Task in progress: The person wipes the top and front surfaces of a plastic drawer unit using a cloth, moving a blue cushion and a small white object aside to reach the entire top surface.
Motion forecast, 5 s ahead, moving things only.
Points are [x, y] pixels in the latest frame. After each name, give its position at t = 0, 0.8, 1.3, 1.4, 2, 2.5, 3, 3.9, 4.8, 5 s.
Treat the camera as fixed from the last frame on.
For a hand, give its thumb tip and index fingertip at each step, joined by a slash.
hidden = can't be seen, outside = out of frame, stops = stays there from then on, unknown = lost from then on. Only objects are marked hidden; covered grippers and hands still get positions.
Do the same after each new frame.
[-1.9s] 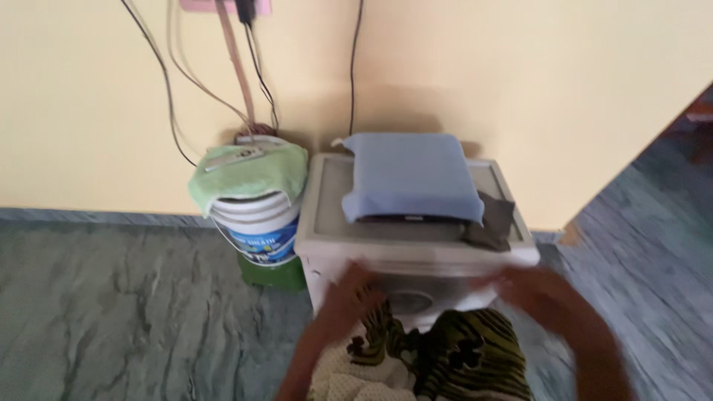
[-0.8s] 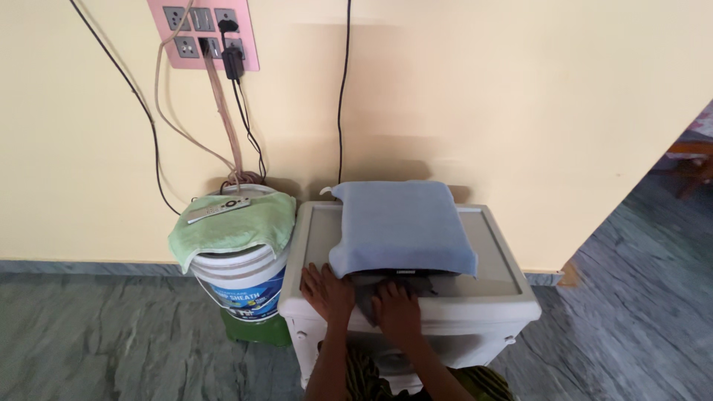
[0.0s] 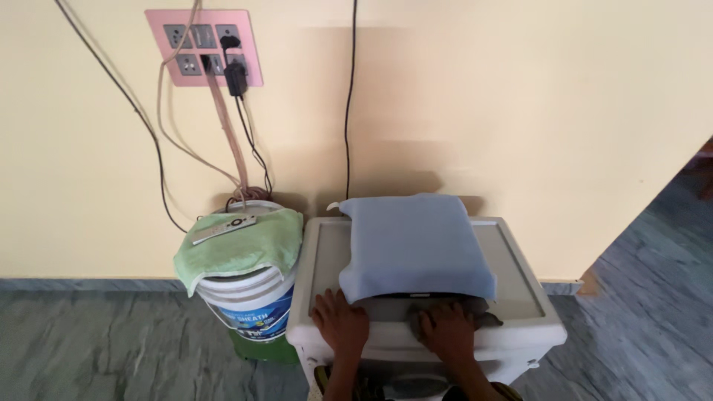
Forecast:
dark grey cleaning cloth: [450, 316] [444, 316] [451, 313] [428, 318] [419, 319] [402, 314] [418, 324] [420, 320] [530, 290] [523, 282]
left hand: [348, 307]/[338, 291] [350, 303]/[339, 289] [350, 297]/[340, 283] [352, 298]/[342, 284] [410, 341]/[399, 317] [397, 337]/[389, 332] [400, 356]/[401, 322] [311, 304]/[301, 293] [319, 304]/[318, 297] [320, 305]/[318, 301]
right hand: [422, 315]/[430, 313] [422, 327]/[426, 316] [420, 324]/[426, 301] [393, 329]/[403, 302] [422, 333]/[428, 310] [411, 326]/[415, 316] [409, 329]/[407, 318] [400, 331]/[411, 327] [497, 290]/[499, 266] [494, 290]/[491, 258]

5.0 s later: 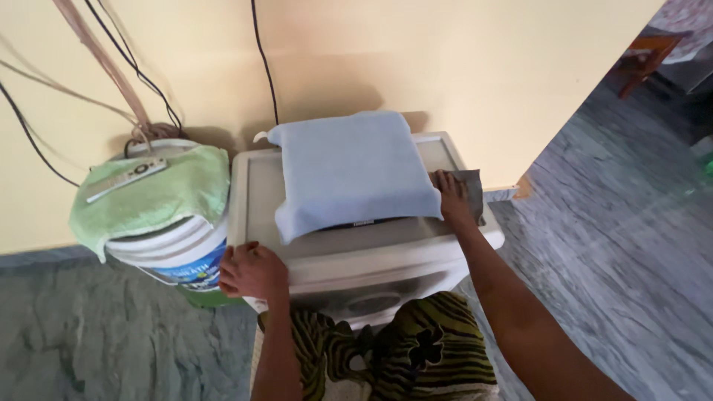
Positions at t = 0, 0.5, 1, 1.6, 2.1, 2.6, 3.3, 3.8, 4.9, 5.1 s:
dark grey cleaning cloth: [460, 196] [449, 217] [386, 243] [370, 295] [366, 295] [366, 292] [364, 255] [360, 263] [365, 263] [326, 265]
left hand: [255, 250]/[253, 246] [258, 247]/[255, 241] [259, 261]/[248, 251] [378, 301]/[354, 278] [372, 318]/[366, 304] [354, 301]/[353, 297] [348, 267]/[332, 246] [394, 257]/[385, 243] [410, 269]/[396, 242] [349, 273]/[342, 270]
right hand: [435, 207]/[430, 176] [425, 229]/[429, 212] [388, 254]/[390, 249] [388, 283]/[370, 285] [392, 293]/[366, 290] [388, 289]/[385, 301] [396, 237]/[404, 222] [423, 230]/[424, 214] stops

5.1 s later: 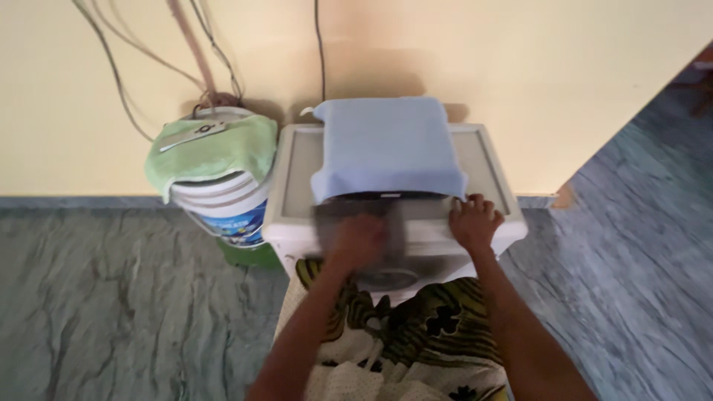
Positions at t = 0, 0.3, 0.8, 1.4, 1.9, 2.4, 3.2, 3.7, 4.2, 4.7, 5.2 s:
dark grey cleaning cloth: [359, 229] [304, 225] [401, 240] [483, 213] [358, 225] [473, 220] [488, 161] [495, 208] [388, 235] [361, 212] [311, 210]
left hand: [379, 240]/[372, 238] [320, 226]/[311, 209] [408, 224]/[410, 211] [306, 200]/[292, 182] [301, 193]/[298, 186] [302, 200]/[302, 193] [301, 201]/[302, 197] [309, 202]/[309, 199] [297, 211]/[296, 200] [371, 219]/[362, 208] [366, 209]/[343, 199]
right hand: [454, 211]/[460, 199] [457, 209]/[462, 197] [430, 228]/[431, 218] [470, 205]/[478, 190] [338, 224]/[348, 216] [459, 218]/[467, 204] [450, 162]/[453, 141] [461, 213]/[465, 196] [369, 241]/[372, 218] [490, 194]/[490, 196] [482, 205]/[483, 204]

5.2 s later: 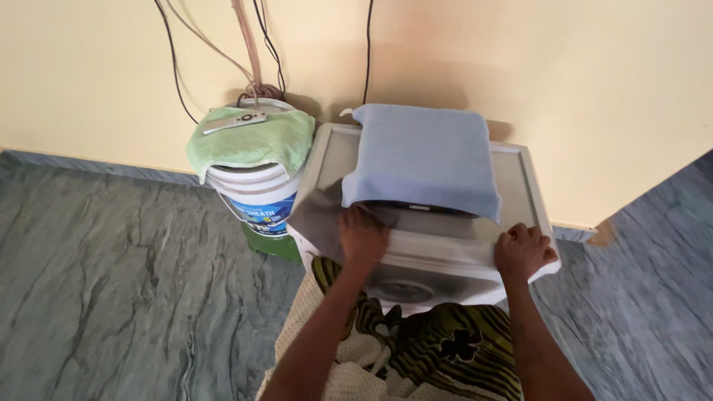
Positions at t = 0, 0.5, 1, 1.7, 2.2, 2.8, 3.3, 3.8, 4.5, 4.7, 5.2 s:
dark grey cleaning cloth: [334, 221] [319, 181] [331, 147] [319, 196] [389, 244] [401, 251] [423, 253] [448, 257] [501, 251] [518, 233] [525, 189]
left hand: [388, 227]/[367, 214] [330, 211]/[332, 193] [353, 165]/[356, 152] [352, 214]/[345, 196] [428, 278]/[401, 263] [388, 252]/[389, 243] [325, 208]/[329, 196] [336, 209]/[336, 201] stops
right hand: [509, 238]/[510, 237] [511, 239]/[509, 241] [509, 244]/[508, 247] [511, 240]/[511, 242] [499, 238]/[503, 232] [452, 251]/[454, 246] [396, 248]/[408, 232] [420, 248]/[435, 244] [476, 248]/[483, 238] [487, 232]/[495, 211] [483, 187]/[490, 164]

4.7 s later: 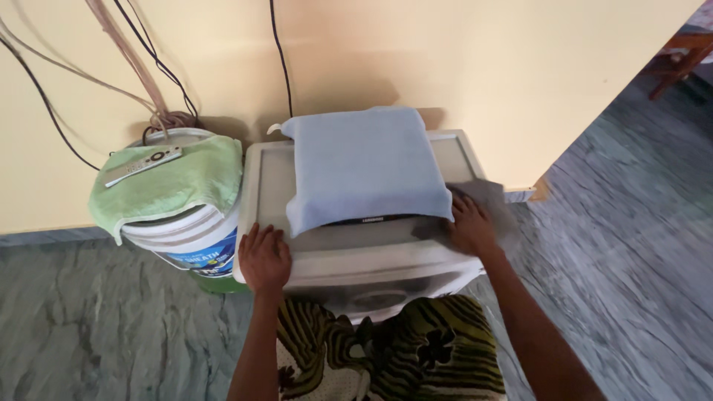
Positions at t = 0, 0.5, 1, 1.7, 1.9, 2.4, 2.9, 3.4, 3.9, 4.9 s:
dark grey cleaning cloth: [474, 217] [470, 171] [471, 203] [385, 261] [373, 264] [285, 247] [268, 211] [270, 176] [272, 230] [285, 257]
left hand: [279, 240]/[280, 233] [282, 241]/[284, 235] [280, 237]/[279, 231] [286, 244]/[288, 235] [355, 263]/[356, 249] [296, 245]/[282, 226] [284, 214]/[283, 187] [297, 174]/[292, 158] [294, 236]/[288, 213] [301, 262]/[281, 241]
right hand: [444, 222]/[448, 200] [432, 176]/[434, 152] [436, 219]/[438, 194] [344, 294]/[358, 259] [354, 285]/[350, 258] [462, 222]/[463, 209] [450, 219]/[461, 209] [457, 226]/[463, 217] [459, 226]/[460, 220] [463, 220]/[462, 215]

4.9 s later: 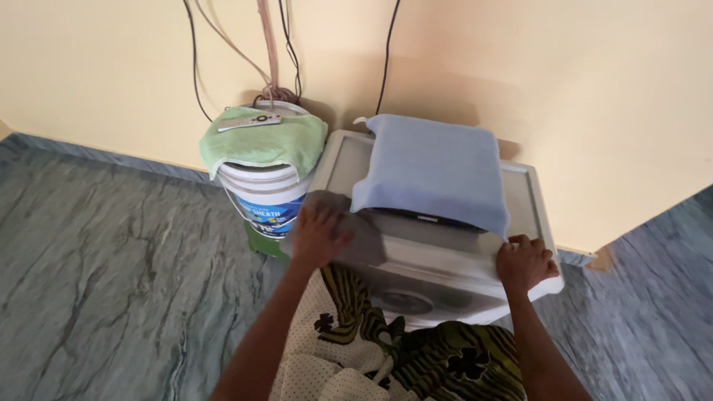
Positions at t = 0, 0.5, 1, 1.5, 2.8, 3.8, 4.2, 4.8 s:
dark grey cleaning cloth: [338, 228] [432, 259] [342, 227] [407, 249] [416, 256] [535, 205] [539, 222] [476, 261]
left hand: [350, 237]/[338, 213] [446, 275]/[453, 246] [366, 240]/[348, 212] [396, 244]/[404, 229] [343, 210]/[342, 205] [345, 213]/[344, 209] [344, 212]/[344, 207] [343, 216]/[338, 209]
right hand: [511, 247]/[511, 243] [512, 246]/[514, 242] [510, 248]/[513, 242] [439, 260]/[437, 248] [390, 248]/[401, 243] [493, 196]/[500, 173] [494, 211]/[501, 190] [444, 263]/[453, 255]

